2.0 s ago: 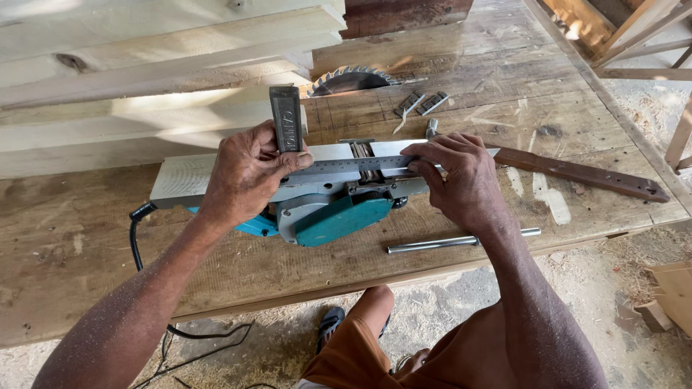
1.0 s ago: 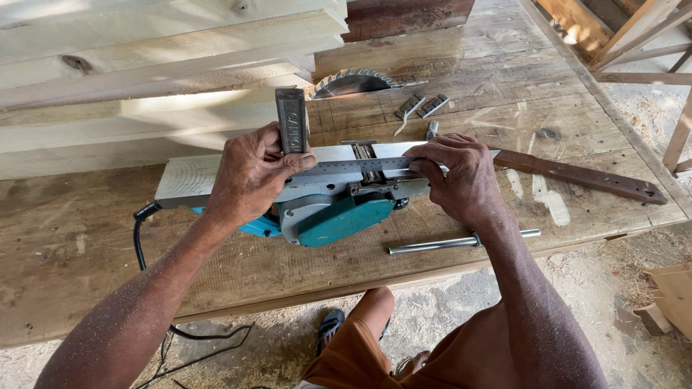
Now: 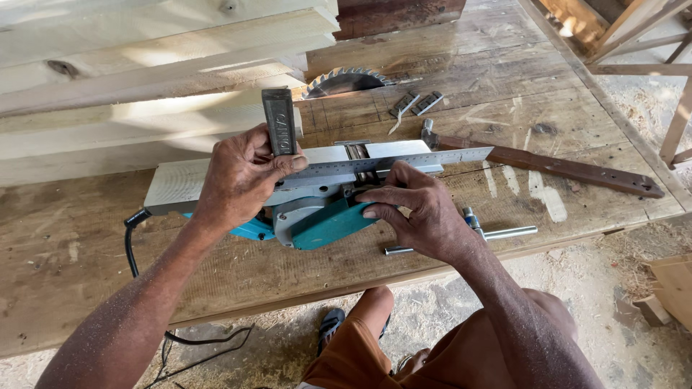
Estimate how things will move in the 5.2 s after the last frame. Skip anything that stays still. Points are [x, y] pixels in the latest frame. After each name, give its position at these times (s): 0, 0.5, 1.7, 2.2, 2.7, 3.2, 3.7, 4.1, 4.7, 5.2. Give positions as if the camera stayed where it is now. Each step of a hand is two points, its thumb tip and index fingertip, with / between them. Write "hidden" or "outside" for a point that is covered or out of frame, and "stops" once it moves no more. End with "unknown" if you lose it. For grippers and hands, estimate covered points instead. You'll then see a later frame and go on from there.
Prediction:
metal try square: [335, 169] [336, 166] [330, 138] stops
left hand: [302, 165]/[296, 154] [303, 165]/[295, 154] [291, 130]/[289, 115] [295, 134]/[291, 122] [297, 134]/[293, 120] [299, 135]/[293, 121] [299, 134]/[295, 122] [299, 135]/[295, 122] [297, 132]/[292, 119] [296, 129]/[291, 119]

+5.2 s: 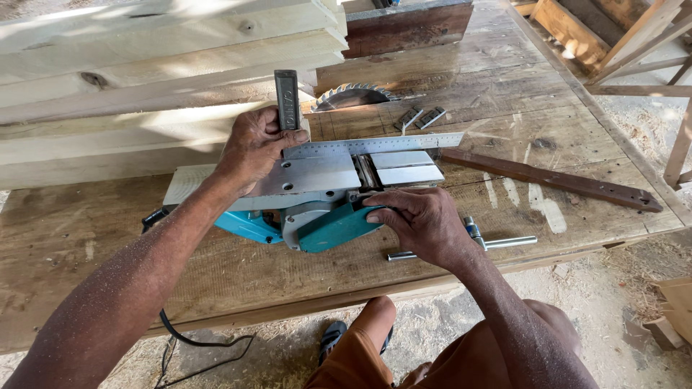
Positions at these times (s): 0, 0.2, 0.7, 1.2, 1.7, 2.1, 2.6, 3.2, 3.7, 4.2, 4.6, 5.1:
metal try square: [337, 147] [337, 147] [339, 150] [338, 151] [337, 150] [339, 151] [379, 131] [453, 156] stops
left hand: [303, 140]/[299, 130] [304, 140]/[300, 129] [305, 141]/[301, 131] [304, 140]/[299, 127] [305, 140]/[299, 131] [305, 142]/[301, 132] [311, 140]/[306, 128] [360, 155]/[356, 158] [361, 156]/[360, 161] [363, 154]/[354, 167] stops
right hand: [371, 218]/[369, 201] [370, 218]/[368, 202] [397, 167]/[392, 158] [402, 142]/[403, 141] [405, 140]/[409, 142] [404, 141]/[407, 144] [456, 131]/[456, 135] [450, 153]/[446, 152] [383, 193]/[371, 186] stops

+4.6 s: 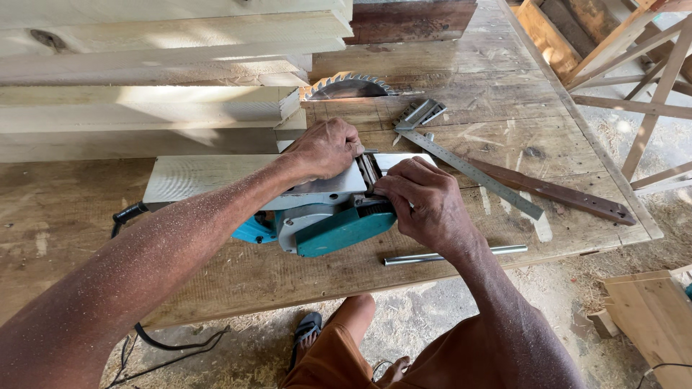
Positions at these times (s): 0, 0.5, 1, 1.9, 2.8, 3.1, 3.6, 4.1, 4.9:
chrome sliding T-handle wrench: [438, 257] [438, 257] [438, 257] [438, 257] [438, 257] [438, 257] [471, 247] [494, 211] [585, 184]
chrome socket with blue band: [461, 231] [461, 231] [461, 231] [461, 231] [461, 231] [464, 228] [470, 223] [491, 246] hidden
left hand: [362, 149]/[353, 160] [362, 150]/[352, 160] [359, 151]/[350, 161] [369, 156]/[353, 157] [360, 164]/[367, 165] [363, 167]/[378, 165] [443, 254]/[458, 233] [486, 177]/[489, 168] [498, 263]/[481, 269]
right hand: [388, 193]/[379, 186] [389, 193]/[378, 188] [389, 194]/[378, 188] [455, 166]/[455, 164] [392, 192]/[398, 196] [408, 188]/[405, 190] [467, 254]/[466, 240] [524, 235]/[520, 232] [572, 200]/[548, 208]

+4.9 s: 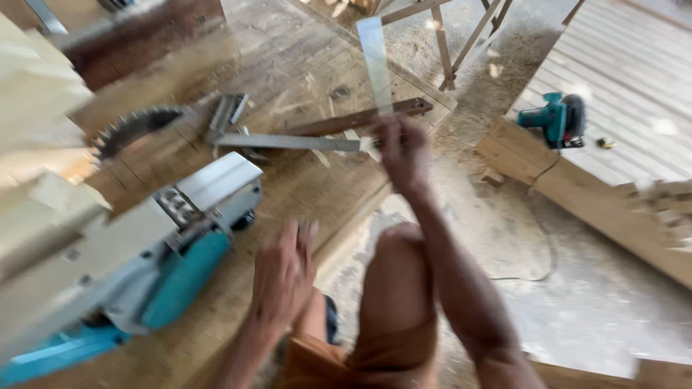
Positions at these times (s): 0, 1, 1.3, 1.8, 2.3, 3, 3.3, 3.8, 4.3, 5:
metal try square: [265, 140] [265, 140] [265, 140] [265, 140] [265, 140] [265, 140] [265, 140] [265, 140] [265, 140] [249, 139]
chrome sliding T-handle wrench: [383, 99] [297, 169] stops
chrome socket with blue band: hidden [214, 183] [182, 197] [175, 194] [163, 180] [163, 175] [174, 147] [191, 101] hidden hidden
left hand: [336, 212]/[329, 225] [221, 246]/[187, 230] [195, 258]/[185, 234] [192, 258]/[180, 236] [193, 260]/[180, 237] [193, 260]/[177, 236] [188, 258]/[176, 237] [185, 260]/[173, 242] [195, 257]/[177, 238] [210, 108]/[187, 103]
right hand: [376, 120]/[367, 136] [207, 200]/[196, 186] [172, 193]/[151, 198] [155, 204]/[176, 188] [147, 169]/[145, 168] [147, 174]/[158, 164] [139, 176]/[175, 165] [186, 83]/[189, 99] [285, 138]/[295, 136] [277, 151]/[286, 137]

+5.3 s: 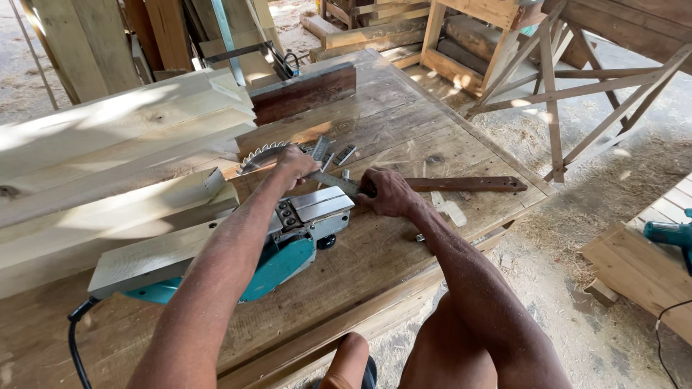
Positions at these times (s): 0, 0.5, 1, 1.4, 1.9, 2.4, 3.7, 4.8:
metal try square: [335, 182] [259, 163] [233, 195] [240, 192] [236, 190] [231, 191] [245, 191] [242, 193]
left hand: [319, 163]/[310, 163] [214, 152]/[215, 148] [210, 199]/[209, 186] [215, 199]/[214, 189] stops
right hand: [357, 196]/[365, 186] [362, 227]/[370, 216] [363, 235]/[367, 215] [296, 252]/[296, 231] [285, 260]/[278, 237] [286, 261]/[282, 236] [285, 253]/[280, 236] [318, 185]/[312, 173]

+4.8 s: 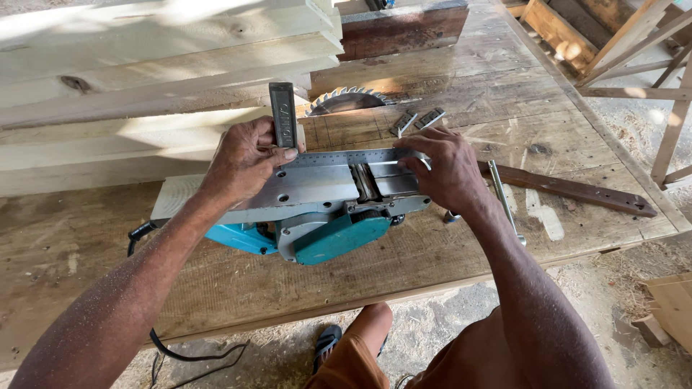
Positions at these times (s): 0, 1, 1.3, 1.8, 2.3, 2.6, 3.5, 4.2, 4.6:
metal try square: [337, 158] [340, 158] [341, 158] [340, 159] [341, 158] [341, 160] [345, 185] stops
left hand: [293, 155]/[294, 142] [296, 156]/[297, 143] [296, 157]/[297, 142] [295, 157]/[298, 143] [295, 158]/[296, 143] [296, 157]/[297, 142] [298, 184]/[301, 170] stops
right hand: [405, 159]/[401, 143] [403, 157]/[398, 151] [404, 156]/[398, 151] [404, 156]/[399, 150] [406, 156]/[400, 150] [404, 157]/[399, 150] [418, 185]/[415, 174] [390, 221]/[391, 202] [380, 235]/[378, 214]

